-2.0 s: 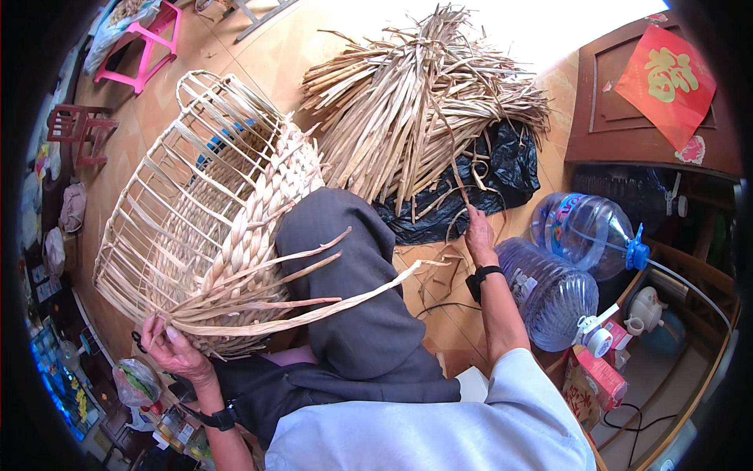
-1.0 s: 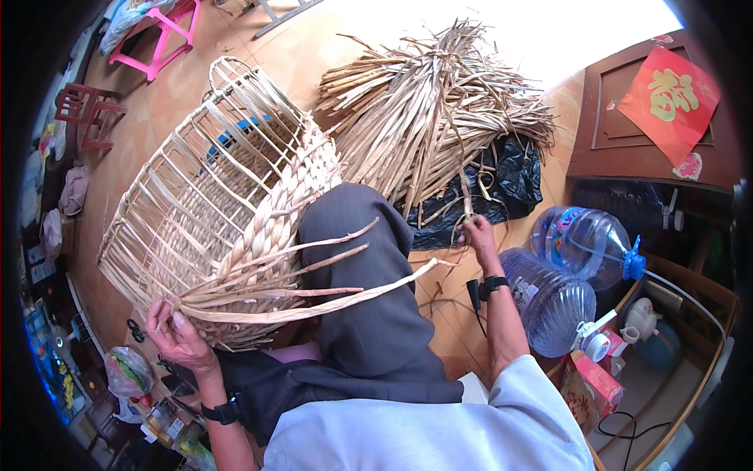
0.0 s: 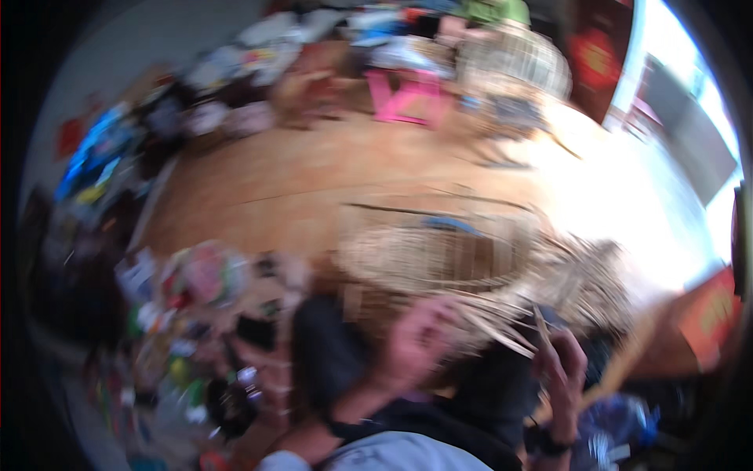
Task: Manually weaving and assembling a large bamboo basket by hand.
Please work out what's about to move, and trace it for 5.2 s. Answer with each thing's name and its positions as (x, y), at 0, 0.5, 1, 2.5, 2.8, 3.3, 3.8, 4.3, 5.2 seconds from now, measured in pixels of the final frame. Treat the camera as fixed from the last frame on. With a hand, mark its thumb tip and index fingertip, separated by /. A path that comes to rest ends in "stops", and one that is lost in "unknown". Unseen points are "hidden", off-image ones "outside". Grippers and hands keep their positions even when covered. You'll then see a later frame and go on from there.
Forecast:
large partly woven basket: (435, 271) (435, 271) (435, 271) (435, 271) (435, 271) (435, 271) (435, 271) (421, 262) (430, 260)
long dried reed strand: (542, 327) (476, 323) (483, 315) (486, 322) (471, 335) (475, 378) (481, 297) (479, 279) (484, 275)
left hand: (449, 332)/(452, 314) (438, 330)/(439, 329) (479, 375)/(480, 363) (453, 360)/(454, 344) (437, 353)/(444, 335) (434, 366)/(431, 360) (447, 306)/(447, 290) (455, 284)/(452, 265) (458, 265)/(456, 262)
right hand: (547, 347)/(541, 350) (487, 338)/(486, 330) (479, 341)/(472, 338) (514, 360)/(513, 345) (461, 347)/(452, 338) (442, 378)/(448, 375) (482, 324)/(479, 319) (486, 284)/(489, 281) (467, 289)/(473, 288)

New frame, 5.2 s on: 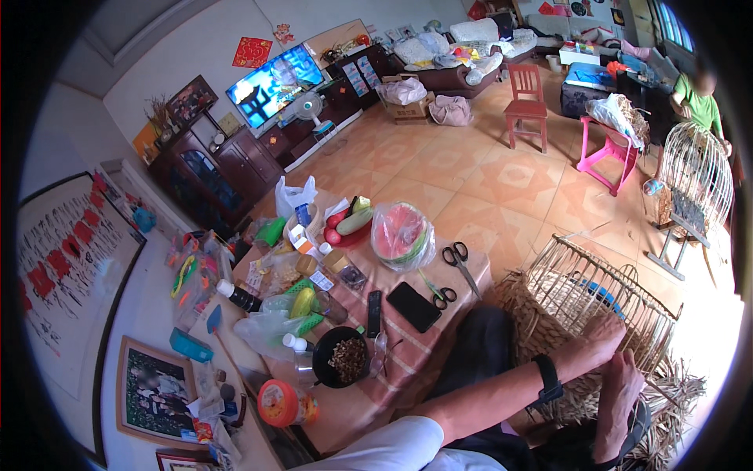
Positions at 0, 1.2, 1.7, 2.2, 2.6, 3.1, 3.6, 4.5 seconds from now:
large partly woven basket: (588, 324) (591, 324) (592, 324) (591, 325) (589, 326) (593, 335) (591, 336) (597, 336)
long dried reed strand: (614, 359) (610, 360) (603, 385) (604, 390) (602, 388) (603, 384) (602, 380) (601, 388)
left hand: (610, 339)/(610, 336) (607, 350)/(611, 343) (602, 341)/(601, 341) (600, 343)/(606, 340) (600, 351)/(607, 345) (593, 352)/(602, 350) (592, 353)/(600, 349) (600, 351)/(613, 342)
right hand: (611, 363)/(616, 365) (611, 364)/(613, 360) (613, 385)/(624, 373) (626, 379)/(631, 377) (607, 395)/(612, 393) (595, 399)/(611, 385) (606, 393)/(612, 383) (601, 398)/(588, 415)

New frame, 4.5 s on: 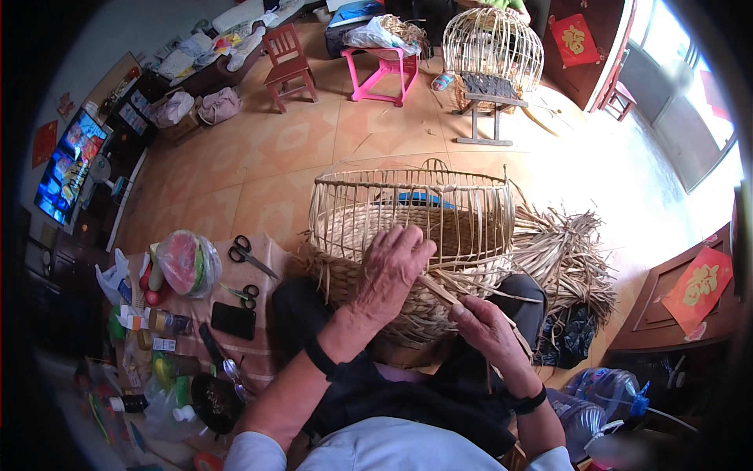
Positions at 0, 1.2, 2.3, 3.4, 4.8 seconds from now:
large partly woven basket: (409, 250) (395, 243) (396, 240) (409, 247) (405, 237)
left hand: (419, 263)/(427, 248) (440, 255)/(437, 256) (438, 250)/(433, 242) (412, 259)/(429, 241) (443, 255)/(444, 251)
right hand: (454, 306)/(457, 326) (472, 277)/(468, 256) (440, 255)/(449, 254) (445, 265)/(449, 262) (461, 255)/(465, 254)

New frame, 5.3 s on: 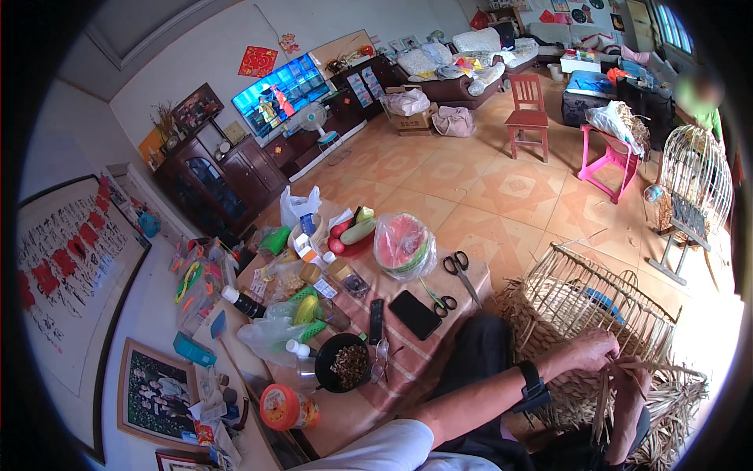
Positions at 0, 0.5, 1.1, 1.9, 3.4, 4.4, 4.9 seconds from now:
left hand: (603, 364)/(610, 360) (609, 360)/(609, 351) (607, 360)/(612, 355) (611, 365)/(609, 360) (615, 354)/(609, 353) (630, 339)/(609, 351) (629, 338)/(609, 352)
right hand: (615, 368)/(617, 366) (614, 375)/(619, 367) (608, 370)/(611, 369) (610, 381)/(614, 375) (620, 392)/(619, 392) (615, 386)/(622, 380) (604, 419)/(607, 410)

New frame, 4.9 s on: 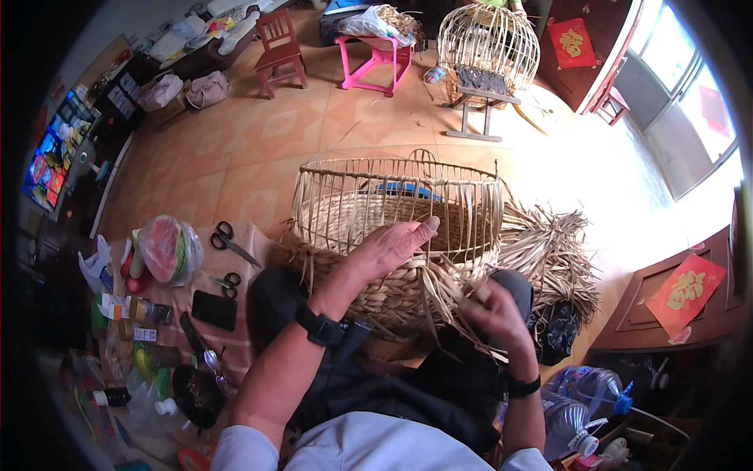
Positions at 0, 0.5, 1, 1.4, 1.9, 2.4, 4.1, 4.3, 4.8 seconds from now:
large partly woven basket: (397, 243) (398, 244) (396, 242) (399, 238) (416, 240) (424, 238) (424, 230) stops
left hand: (435, 220)/(426, 239) (435, 219)/(427, 238) (436, 225)/(429, 237) (410, 249)/(425, 238) (407, 260)/(414, 247) (399, 244)/(398, 237) (380, 245)/(370, 251) stops
right hand: (467, 305)/(466, 295) (504, 275)/(495, 289) (539, 270)/(541, 276) (443, 278)/(453, 265) (446, 277)/(451, 270) (572, 313)/(564, 318) (504, 368)/(501, 369) (508, 363)/(506, 365) (516, 358)/(512, 361)

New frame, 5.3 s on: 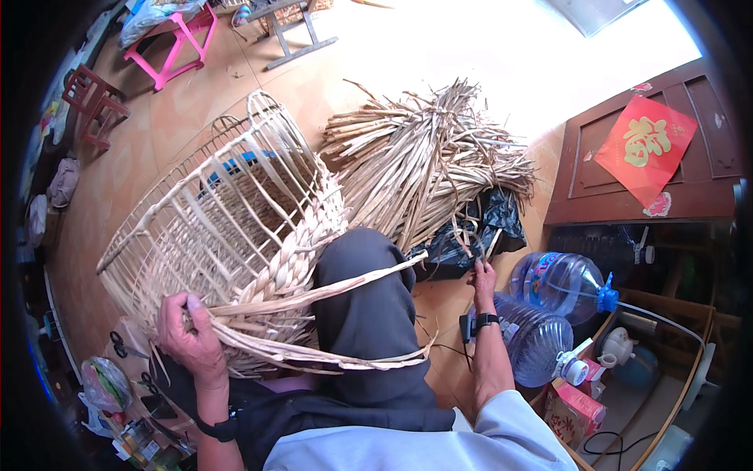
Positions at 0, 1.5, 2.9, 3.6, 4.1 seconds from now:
large partly woven basket: (229, 235) (173, 296) (190, 303) (207, 268) (209, 266)
thin dried reed strand: (492, 245) (270, 321) (236, 323) (236, 294) (222, 295)
left hand: (191, 297)/(190, 301) (294, 371)/(310, 368) (200, 324)/(185, 311) (213, 284)/(208, 283) (214, 289)/(195, 265)
right hand: (477, 258)/(471, 266) (324, 356)/(314, 347) (264, 319)/(257, 313) (246, 283)/(249, 277) (233, 293)/(232, 286)

